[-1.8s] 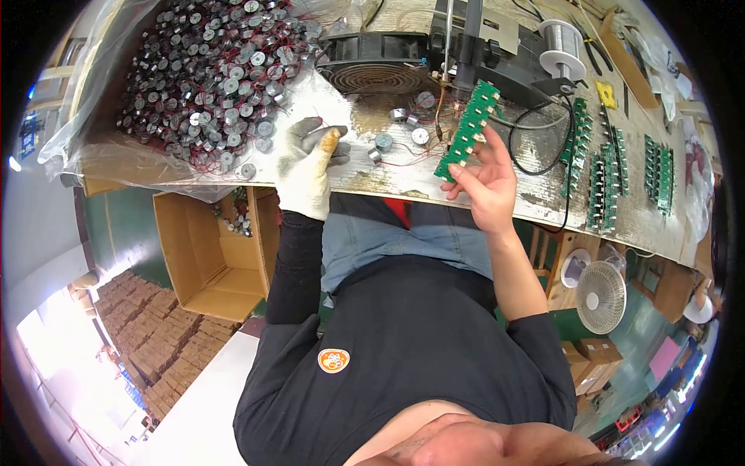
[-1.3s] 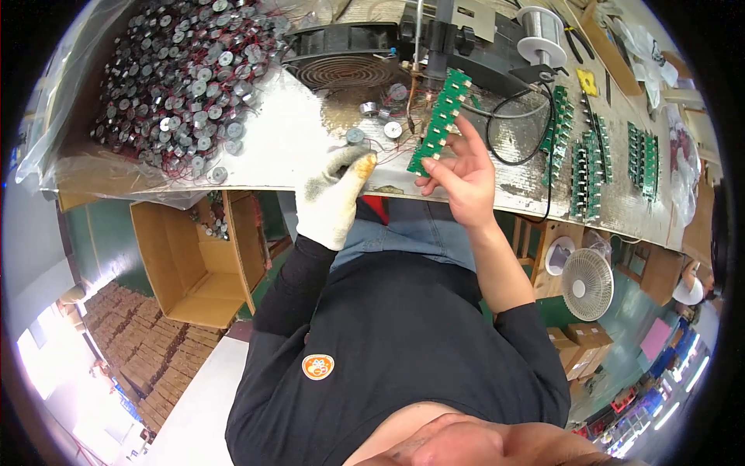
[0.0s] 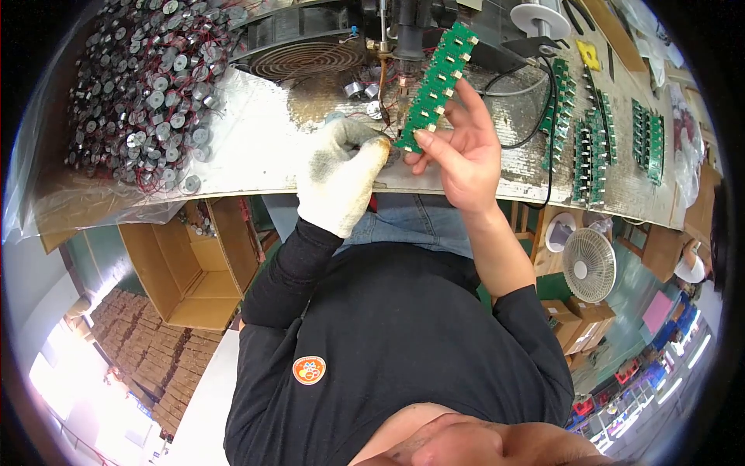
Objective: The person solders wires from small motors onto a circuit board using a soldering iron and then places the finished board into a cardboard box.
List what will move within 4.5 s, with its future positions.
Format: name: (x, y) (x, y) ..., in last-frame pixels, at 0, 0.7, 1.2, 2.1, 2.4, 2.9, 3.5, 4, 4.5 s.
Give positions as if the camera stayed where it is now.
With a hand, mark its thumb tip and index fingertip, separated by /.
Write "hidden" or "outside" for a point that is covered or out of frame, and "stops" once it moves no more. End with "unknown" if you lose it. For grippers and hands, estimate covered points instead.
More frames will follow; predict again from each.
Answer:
green circuit board strip: hidden (437, 88) (434, 90) (435, 88) (435, 88) (434, 92) (454, 208) (481, 197) (489, 114)
bunch of small wired motors: (362, 91) (362, 91) (362, 91) (362, 91) (362, 91) (362, 91) (406, 139) (498, 195) (499, 163)
left hand: (377, 143)/(379, 144) (379, 145)/(378, 148) (374, 147)/(378, 143) (383, 142)/(386, 144) (382, 142)/(386, 142) (382, 145)/(385, 146) (424, 217)/(428, 205) (512, 211)/(502, 181) (527, 138)/(526, 130)

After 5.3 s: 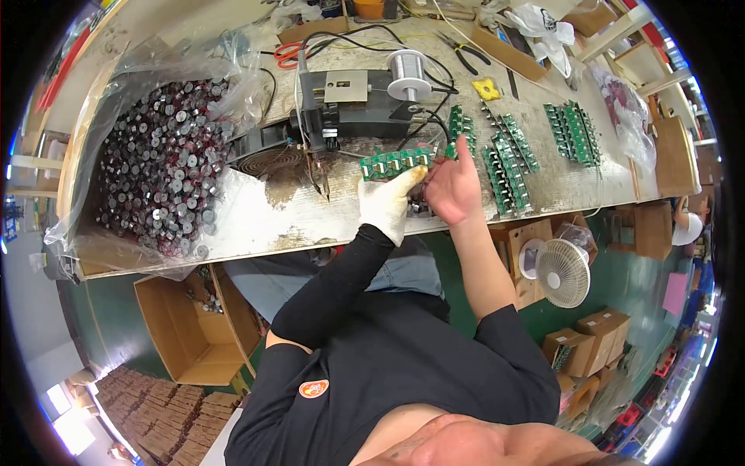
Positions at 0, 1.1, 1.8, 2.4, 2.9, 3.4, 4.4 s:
green circuit board strip: (398, 162) (401, 162) (402, 162) (414, 163) (417, 161) (409, 164) (174, 312)
left hand: (414, 172)/(417, 159) (397, 170)/(406, 159) (419, 173)/(412, 158) (420, 177)/(405, 153) (407, 175)/(405, 159) (410, 176)/(418, 157) (179, 306)/(181, 304)
right hand: (446, 139)/(424, 143) (430, 154)/(428, 152) (436, 158)/(435, 152) (426, 160)/(431, 149) (430, 161)/(426, 153) (398, 196)/(416, 153) (526, 147)/(541, 149)

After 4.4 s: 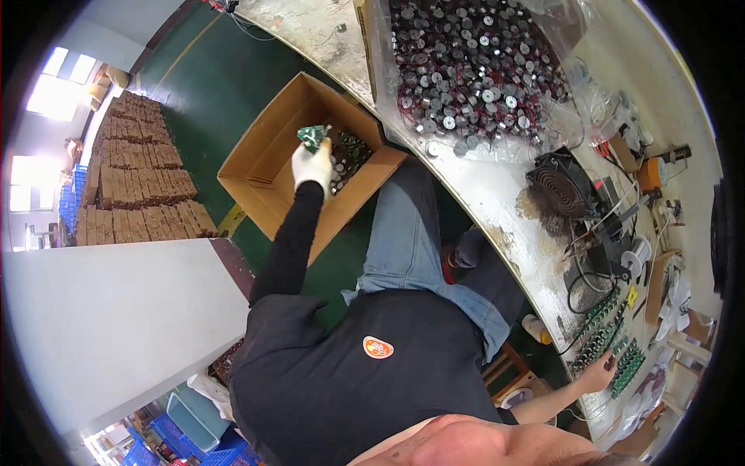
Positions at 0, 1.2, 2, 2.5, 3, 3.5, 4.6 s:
green circuit board strip: (609, 349) (598, 341) (552, 308) (533, 291) (530, 288) stops
small silver wired motor: (433, 149) (433, 152) (506, 204) (520, 233) hidden hidden hidden
left hand: (325, 141)/(325, 141) (431, 151)/(427, 138) (510, 193)/(511, 191) (529, 259)/(523, 259) (538, 263)/(533, 265) (537, 259)/(531, 259) (534, 257)/(527, 260)
right hand: (612, 346)/(612, 355) (603, 343)/(604, 337) (555, 305)/(565, 298) (538, 290)/(545, 279) (535, 289)/(542, 279) stops

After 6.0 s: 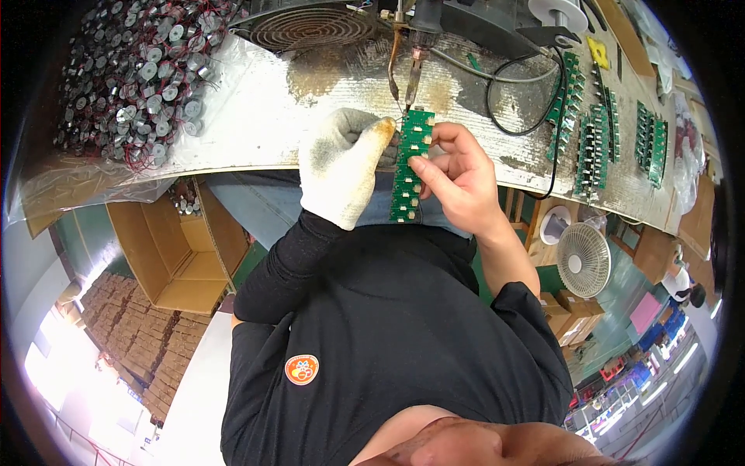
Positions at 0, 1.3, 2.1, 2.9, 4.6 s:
green circuit board strip: (412, 167) (430, 137) (430, 136) (411, 145) (409, 151)
small silver wired motor: hidden (187, 113) (244, 126) (327, 117) hidden
left hand: (383, 125)/(381, 128) (209, 105)/(187, 102) (227, 110)/(231, 101) (380, 131)/(379, 128) (381, 127)/(384, 126)
right hand: (418, 164)/(423, 139) (430, 144)/(443, 105) (429, 143)/(440, 106) (416, 159)/(424, 110) (413, 167)/(419, 118)

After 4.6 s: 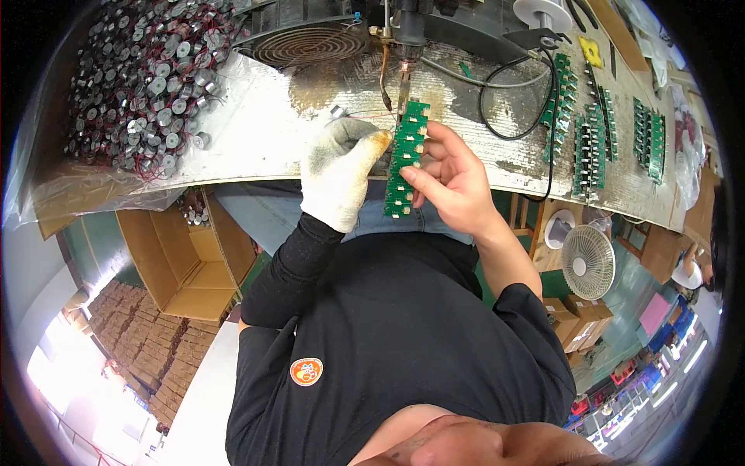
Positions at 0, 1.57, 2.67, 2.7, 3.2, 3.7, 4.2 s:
green circuit board strip: (406, 158) (417, 149) (416, 146) (417, 146) (415, 145) (411, 144) (409, 143)
small silver wired motor: (201, 140) (201, 140) (234, 117) (238, 119) (259, 127) (279, 126) (301, 125)
left hand: (379, 136)/(382, 136) (344, 138)/(326, 118) (243, 113)/(227, 101) (244, 117)/(231, 101) (252, 124)/(238, 124) (317, 131)/(313, 117) (352, 147)/(353, 128)
right hand: (410, 174)/(415, 127) (418, 160)/(428, 118) (421, 153)/(427, 111) (421, 153)/(427, 111) (420, 153)/(424, 112) (409, 172)/(427, 112) (410, 170)/(423, 110)

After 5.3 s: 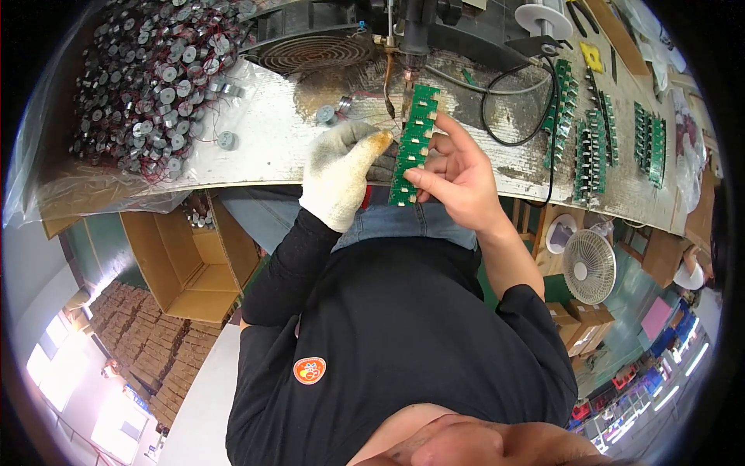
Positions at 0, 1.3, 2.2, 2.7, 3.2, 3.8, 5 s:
small silver wired motor: (227, 140) (227, 140) (227, 140) (227, 140) (227, 140) (227, 140) (211, 136)
left hand: (381, 138)/(388, 138) (380, 139)/(383, 139) (385, 141)/(386, 141) (383, 141)/(385, 142) (384, 144)/(385, 147) (387, 141)/(386, 142) (229, 120)/(209, 127)
right hand: (413, 176)/(424, 114) (412, 175)/(424, 115) (411, 179)/(426, 115) (411, 179)/(426, 117) (411, 182)/(426, 120) (411, 178)/(429, 114) (425, 161)/(438, 110)

